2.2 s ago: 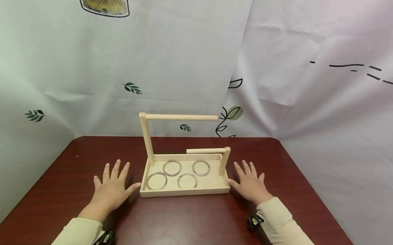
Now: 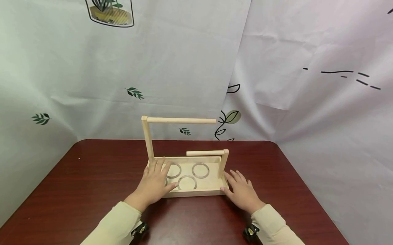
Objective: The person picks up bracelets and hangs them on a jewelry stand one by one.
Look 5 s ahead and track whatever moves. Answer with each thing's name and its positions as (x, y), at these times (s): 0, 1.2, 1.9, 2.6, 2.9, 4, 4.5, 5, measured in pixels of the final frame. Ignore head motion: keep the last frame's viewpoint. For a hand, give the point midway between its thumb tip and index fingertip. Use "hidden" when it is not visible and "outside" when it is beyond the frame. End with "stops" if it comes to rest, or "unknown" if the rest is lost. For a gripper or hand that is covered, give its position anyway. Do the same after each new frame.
left hand: (171, 174) (191, 167) (200, 168) (205, 170) (205, 171) (203, 177) (203, 179) (203, 174)

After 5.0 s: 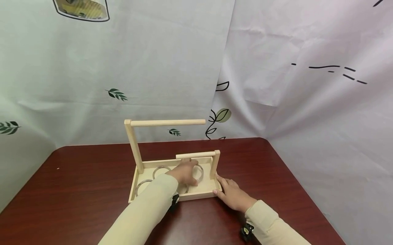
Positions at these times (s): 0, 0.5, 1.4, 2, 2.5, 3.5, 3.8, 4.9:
pale translucent bangle bracelet: (195, 173) (187, 169) (174, 167) (167, 163) (168, 162) (178, 157) (181, 156) (192, 156)
left hand: (195, 176) (187, 172) (174, 168) (167, 166) (167, 163) (177, 157) (179, 155) (191, 155)

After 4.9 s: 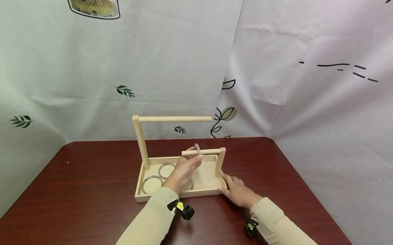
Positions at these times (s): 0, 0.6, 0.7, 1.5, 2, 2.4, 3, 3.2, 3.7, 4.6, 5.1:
pale translucent bangle bracelet: (198, 153) (206, 153) (208, 153) (213, 154) (217, 154) stops
left hand: (197, 152) (206, 153) (207, 153) (213, 154) (217, 154) (219, 156) (219, 155) (219, 155) (219, 154) (211, 156) (203, 160)

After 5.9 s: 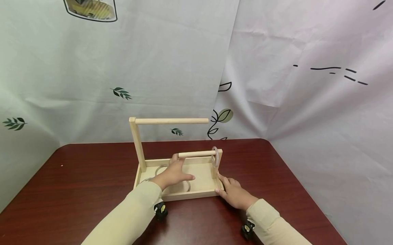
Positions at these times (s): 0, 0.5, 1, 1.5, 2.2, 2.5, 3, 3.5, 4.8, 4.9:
pale translucent bangle bracelet: (181, 186) (181, 186) (181, 186) (181, 186) (181, 186) (181, 186) (181, 185) (182, 184) (184, 179) (184, 179)
left hand: (188, 168) (183, 173) (180, 179) (178, 182) (177, 184) (177, 185) (176, 190) (175, 190) (181, 182) (181, 181)

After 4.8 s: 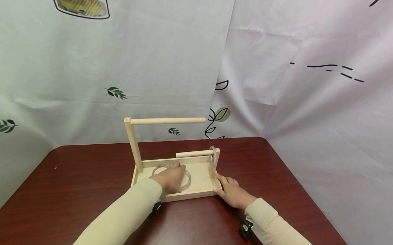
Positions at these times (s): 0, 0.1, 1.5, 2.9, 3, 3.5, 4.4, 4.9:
pale translucent bangle bracelet: (182, 180) (182, 179) (174, 169) (170, 160) (171, 158) (177, 157) (185, 157) (188, 157)
left hand: (178, 183) (178, 182) (170, 173) (167, 160) (168, 159) (175, 159) (183, 159) (186, 159)

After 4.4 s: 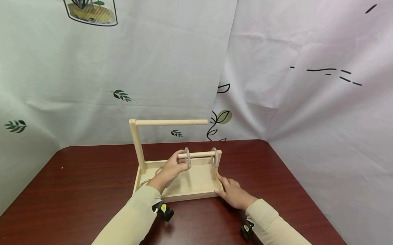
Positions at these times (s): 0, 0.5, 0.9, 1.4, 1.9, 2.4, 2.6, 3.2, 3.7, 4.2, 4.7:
left hand: (185, 160) (188, 160) (190, 162) (193, 163) (193, 162) (192, 161) (191, 160) (176, 165) (159, 167) (147, 171) (140, 175)
right hand: (214, 185) (214, 185) (214, 185) (214, 185) (214, 185) (214, 185) (214, 185) (215, 184) (220, 183) (216, 185) (206, 188)

